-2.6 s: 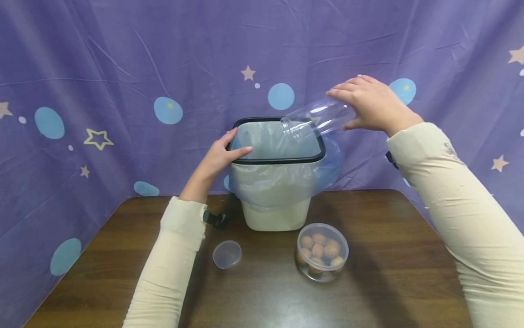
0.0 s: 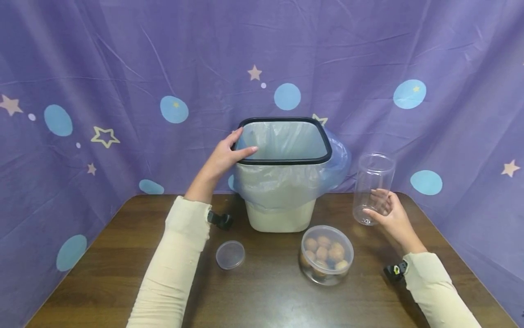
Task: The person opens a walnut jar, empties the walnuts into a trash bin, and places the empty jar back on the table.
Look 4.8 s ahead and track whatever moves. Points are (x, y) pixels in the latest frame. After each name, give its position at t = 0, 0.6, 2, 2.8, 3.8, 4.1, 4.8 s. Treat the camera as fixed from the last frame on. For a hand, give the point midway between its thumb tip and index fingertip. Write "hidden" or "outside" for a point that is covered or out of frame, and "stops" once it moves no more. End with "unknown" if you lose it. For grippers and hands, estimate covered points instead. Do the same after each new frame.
tall clear plastic jar: (373, 190) (368, 200) stops
right hand: (364, 201) (358, 211) (369, 206) (410, 197) (358, 222) (350, 227) (338, 237)

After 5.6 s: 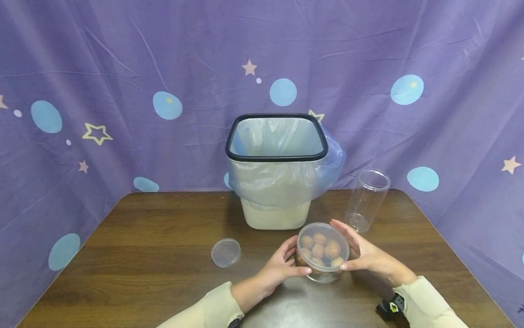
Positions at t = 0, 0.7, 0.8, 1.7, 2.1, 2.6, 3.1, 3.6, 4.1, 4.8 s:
short wide lidded jar of walnuts: (322, 251) (322, 252) (323, 252) (320, 254) (316, 251) (313, 252) (308, 251) (302, 246) (294, 240) (283, 228)
left hand: (299, 252) (301, 251) (301, 250) (302, 251) (298, 248) (294, 247) (286, 248) (278, 240) (276, 238) (269, 228)
right hand: (332, 243) (330, 244) (330, 243) (327, 247) (323, 244) (321, 244) (319, 243) (313, 237) (306, 229) (294, 217)

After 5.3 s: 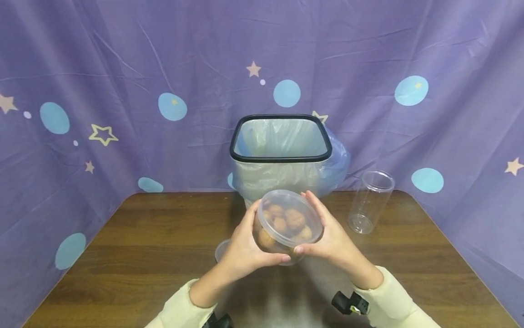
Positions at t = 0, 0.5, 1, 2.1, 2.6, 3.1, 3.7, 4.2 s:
short wide lidded jar of walnuts: (287, 227) (287, 228) (289, 230) (291, 237) (288, 240) (289, 242) (281, 231) (282, 229)
right hand: (296, 217) (293, 221) (295, 221) (294, 226) (293, 227) (296, 228) (296, 222) (293, 224)

